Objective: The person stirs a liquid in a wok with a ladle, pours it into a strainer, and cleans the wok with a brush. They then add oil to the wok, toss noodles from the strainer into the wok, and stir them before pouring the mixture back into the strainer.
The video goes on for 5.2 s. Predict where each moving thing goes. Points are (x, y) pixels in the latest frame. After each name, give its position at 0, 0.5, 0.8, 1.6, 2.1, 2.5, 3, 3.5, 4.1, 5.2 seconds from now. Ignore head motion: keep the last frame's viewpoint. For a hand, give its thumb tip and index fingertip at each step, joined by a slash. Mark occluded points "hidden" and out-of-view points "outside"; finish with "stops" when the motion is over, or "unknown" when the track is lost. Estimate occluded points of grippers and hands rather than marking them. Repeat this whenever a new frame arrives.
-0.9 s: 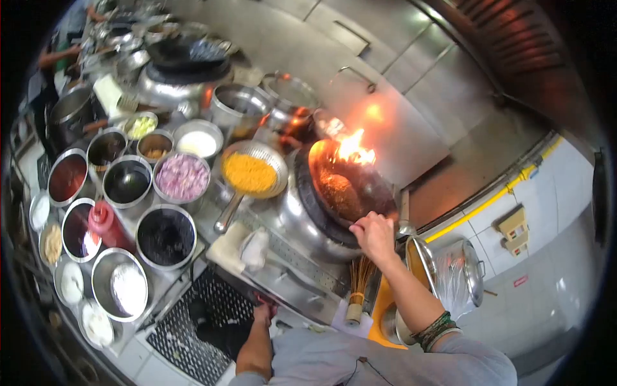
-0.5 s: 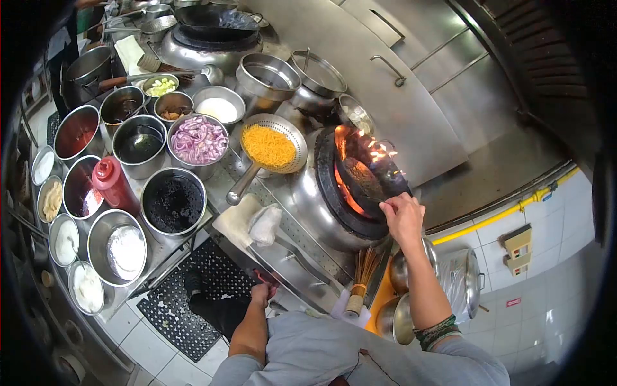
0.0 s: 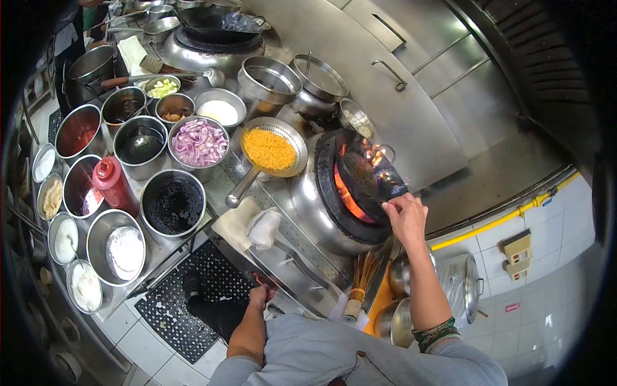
black wok: (371, 178) (372, 177) (371, 177) (366, 186) (366, 186) (366, 186) (366, 186) (366, 186) (371, 187) (426, 205)
long metal ladle with wooden grip: (428, 268) (428, 268) (428, 268) (428, 268) (421, 266) (435, 239) (401, 225) (398, 220) (428, 240) (451, 257)
folded white cloth: (264, 229) (264, 229) (264, 229) (264, 229) (264, 229) (264, 225) (266, 242) (270, 241) (352, 227) (402, 207)
left hand: (267, 286)/(270, 287) (268, 286)/(270, 288) (268, 285)/(270, 287) (243, 295)/(244, 296) (272, 219)/(260, 201) (275, 235)/(264, 219) (262, 225)/(276, 225) (268, 220)/(278, 231) (363, 202)/(363, 224) (421, 198)/(415, 205)
right hand: (386, 206)/(391, 206) (386, 205)/(391, 205) (387, 205)/(392, 204) (403, 247)/(413, 233) (431, 311)/(434, 309) (432, 291)/(432, 282) (398, 269)/(401, 258) (401, 259)/(404, 250) (411, 302)/(416, 286) (413, 325)/(430, 302)

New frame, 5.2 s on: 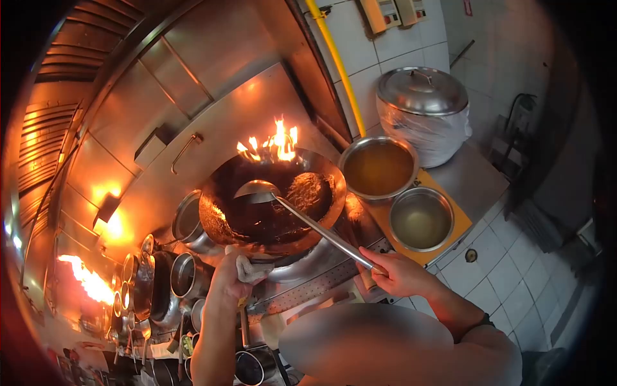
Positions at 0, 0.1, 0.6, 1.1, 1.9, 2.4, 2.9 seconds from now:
black wok: (273, 201) (280, 198) (301, 166) (287, 174) (263, 221) (258, 223) (239, 246)
long metal ladle with wooden grip: (308, 222) (319, 218) (339, 200) (320, 208) (370, 169) (352, 169) (329, 212)
folded white cloth: (251, 267) (253, 262) (254, 215) (248, 222) (276, 280) (285, 270) (277, 326)
left hand: (244, 249)/(255, 245) (248, 243)/(258, 242) (259, 195)/(264, 200) (246, 203)/(255, 208) (269, 270)/(272, 269) (276, 261)/(281, 257) (279, 317)/(273, 319)
right hand: (377, 276)/(363, 246) (384, 276)/(370, 245) (380, 272)/(373, 239) (364, 269)/(358, 242) (423, 197)/(407, 180) (399, 182)/(391, 165) (304, 274)/(291, 268)

